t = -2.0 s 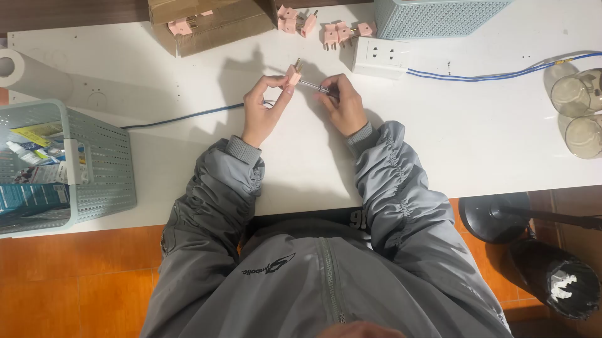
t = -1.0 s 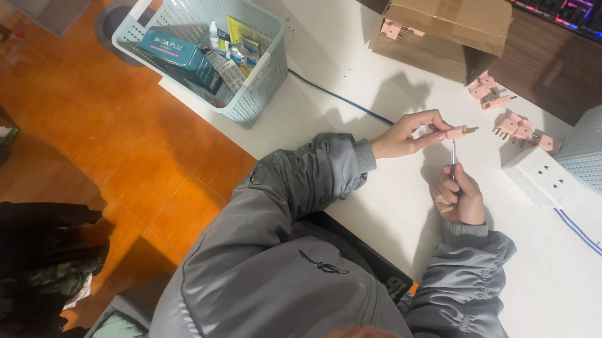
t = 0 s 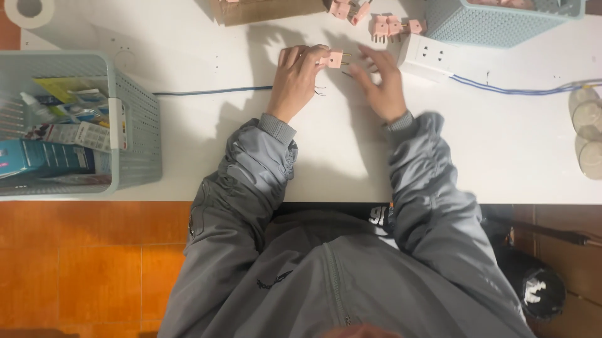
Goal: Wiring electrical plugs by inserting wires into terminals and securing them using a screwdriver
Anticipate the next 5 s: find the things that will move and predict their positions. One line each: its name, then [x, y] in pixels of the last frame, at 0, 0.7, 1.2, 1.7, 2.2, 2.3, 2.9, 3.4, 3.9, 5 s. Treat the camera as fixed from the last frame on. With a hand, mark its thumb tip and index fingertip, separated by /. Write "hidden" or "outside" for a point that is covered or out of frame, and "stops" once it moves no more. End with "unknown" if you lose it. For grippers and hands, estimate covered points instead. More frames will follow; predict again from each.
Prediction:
left hand: [319, 62]/[324, 53] [265, 46]/[255, 23] [271, 47]/[264, 26] [270, 44]/[263, 25] [273, 40]/[267, 22] [282, 40]/[280, 25] [313, 87]/[306, 84] [339, 75]/[333, 81] [344, 76]/[336, 85] [333, 74]/[325, 80]

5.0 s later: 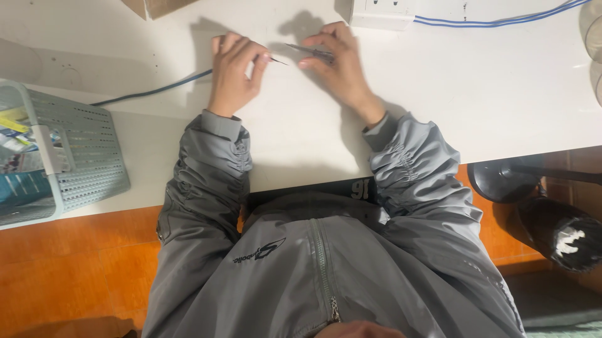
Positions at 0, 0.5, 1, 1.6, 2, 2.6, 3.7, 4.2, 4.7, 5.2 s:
clear-handled tester screwdriver: [313, 53] [344, 30] [387, 8] [359, 26] [326, 50] [310, 63] stops
blue cable with stripped ends: [181, 83] [165, 76] stops
left hand: [265, 55]/[263, 63] [275, 6]/outside unknown
right hand: [299, 63]/[304, 47] [341, 36]/[345, 31] [382, 10]/[389, 3] [365, 25]/[367, 9] [335, 51]/[332, 43] [310, 67]/[309, 48] [299, 66]/[295, 54] [303, 70]/[296, 45] [299, 71]/[298, 52] [304, 69]/[298, 47]

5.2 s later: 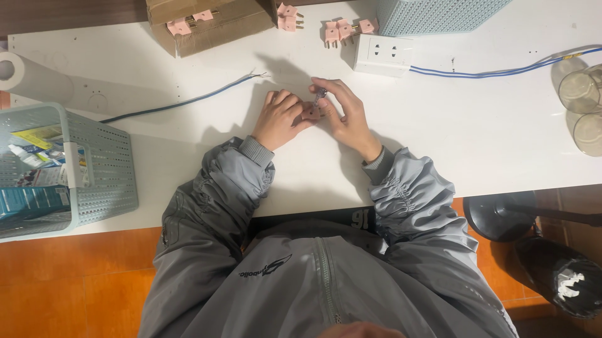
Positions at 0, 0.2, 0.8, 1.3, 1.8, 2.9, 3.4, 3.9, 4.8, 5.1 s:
clear-handled tester screwdriver: [320, 96] [319, 98] [318, 101] [317, 102] [320, 97] [318, 102] [333, 90] [367, 91] [341, 108] [336, 97]
pink two-pin plug body: [311, 112] [311, 112] [309, 114] [309, 113] [310, 111] [308, 114] [313, 110] [310, 108] [260, 75] [273, 83]
left hand: [314, 123]/[305, 109] [312, 123]/[304, 111] [312, 123]/[304, 111] [312, 123]/[305, 110] [312, 123]/[308, 108] [312, 120]/[305, 109] [313, 118]/[308, 108] [303, 98]/[312, 89] [245, 68]/[254, 63] [262, 74]/[269, 66]
right hand: [318, 100]/[313, 81] [315, 103]/[311, 86] [313, 106]/[310, 87] [312, 106]/[310, 91] [318, 103]/[311, 86] [311, 107]/[308, 91] [332, 93]/[332, 72] [349, 84]/[352, 75] [316, 105]/[311, 100] [319, 91]/[311, 89]

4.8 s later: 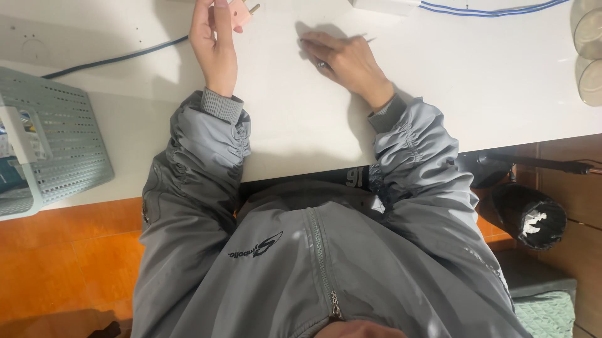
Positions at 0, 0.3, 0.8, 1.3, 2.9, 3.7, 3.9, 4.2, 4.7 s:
clear-handled tester screwdriver: [337, 56] [332, 42] [344, 59] [371, 44] [389, 20] [405, 17] [409, 16] [372, 20] [368, 15]
blue cable with stripped ends: [136, 54] [136, 54] [136, 54] [136, 54] [149, 52] [145, 54] [146, 53] [161, 63] [168, 63]
pink two-pin plug body: [239, 13] [256, 24] [300, 61] stops
left hand: [218, 2]/outside [241, 11]/outside [290, 45]/[292, 37] [303, 69]/[297, 46] [261, 25]/[257, 6] [205, 5]/[213, 16] [216, 14]/[219, 28] [246, 31]/[244, 42] [260, 56]/[256, 52]
right hand: [307, 53]/[302, 46] [311, 34]/[302, 32] [302, 68]/[304, 52] [328, 49]/[333, 27] [363, 20]/[366, 15] unknown

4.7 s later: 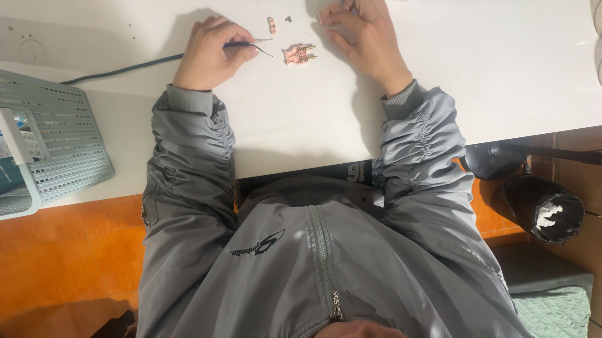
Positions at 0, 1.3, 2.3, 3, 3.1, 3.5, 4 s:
clear-handled tester screwdriver: [352, 6] [339, 25] stops
blue cable with stripped ends: [160, 61] [164, 59] [155, 62] [154, 63] [161, 64] [169, 71] [166, 69]
brass plug pin: [308, 46] [306, 49] [316, 31] [326, 20] [318, 30] [305, 41] [305, 39]
left hand: [255, 51]/[250, 46] [300, 60]/[287, 53] [249, 36]/[244, 37] [244, 33]/[242, 44] [253, 36]/[252, 47] [275, 40]/[267, 50] [277, 43]/[272, 51]
right hand: [331, 28]/[326, 18] [305, 49]/[308, 44] [312, 34]/[314, 29] [325, 23]/[326, 20] [314, 32]/[315, 27] [299, 43]/[303, 38] [297, 47]/[299, 37]

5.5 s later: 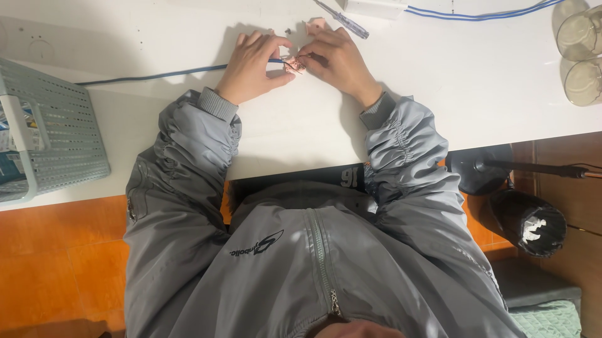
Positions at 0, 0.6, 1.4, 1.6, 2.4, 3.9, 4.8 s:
left hand: [292, 77]/[288, 51] [291, 70]/[297, 56] [291, 72]/[297, 59] [290, 72]/[291, 58] [293, 73]/[289, 71] stops

